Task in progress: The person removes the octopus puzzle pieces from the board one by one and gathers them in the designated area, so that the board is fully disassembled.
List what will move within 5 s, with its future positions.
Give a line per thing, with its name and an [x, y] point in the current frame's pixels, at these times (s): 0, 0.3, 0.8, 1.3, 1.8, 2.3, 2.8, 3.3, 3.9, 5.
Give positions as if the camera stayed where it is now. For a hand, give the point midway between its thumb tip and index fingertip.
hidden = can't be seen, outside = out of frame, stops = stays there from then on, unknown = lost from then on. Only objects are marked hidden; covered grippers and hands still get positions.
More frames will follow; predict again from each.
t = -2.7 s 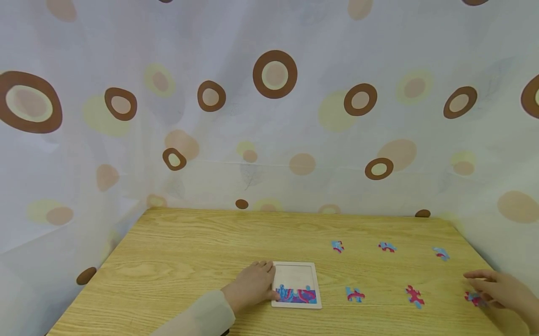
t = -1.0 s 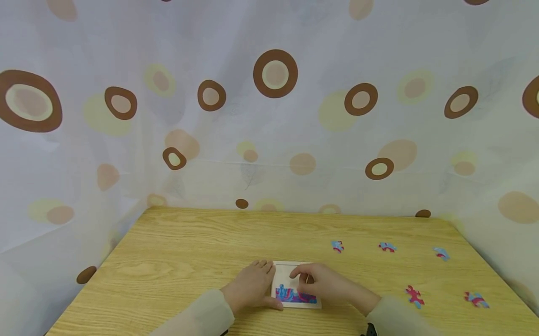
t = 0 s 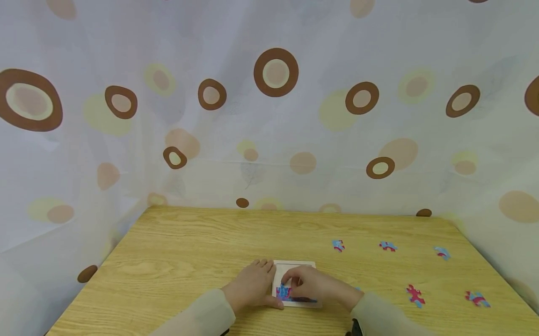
blue and purple corner puzzle piece: [283, 292] [283, 293] [281, 290] [283, 292] [293, 290] [344, 312] hidden hidden hidden hidden
right hand: [291, 285] [291, 283] [288, 280] [288, 281] [302, 276] [349, 297] [370, 332] outside [355, 313] [305, 289]

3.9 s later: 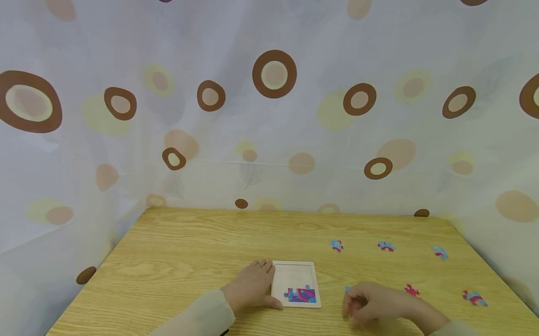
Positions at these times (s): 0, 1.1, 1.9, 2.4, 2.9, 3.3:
purple and magenta edge puzzle piece: [296, 295] [294, 294] [296, 294] [296, 293] [308, 287] [348, 289]
right hand: [353, 312] [304, 289] [305, 282] [306, 283] [319, 275] [356, 278]

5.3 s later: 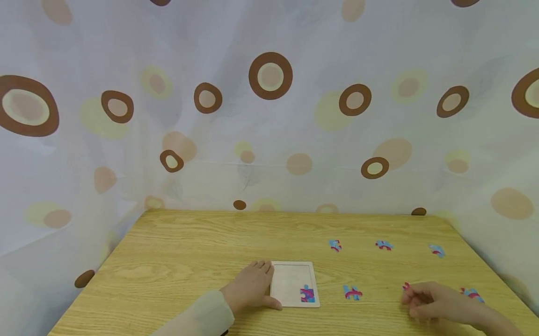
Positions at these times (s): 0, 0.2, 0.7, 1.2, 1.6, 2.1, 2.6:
right hand: [409, 301] [386, 287] [336, 280] [313, 283] [312, 285] [314, 279] [313, 280]

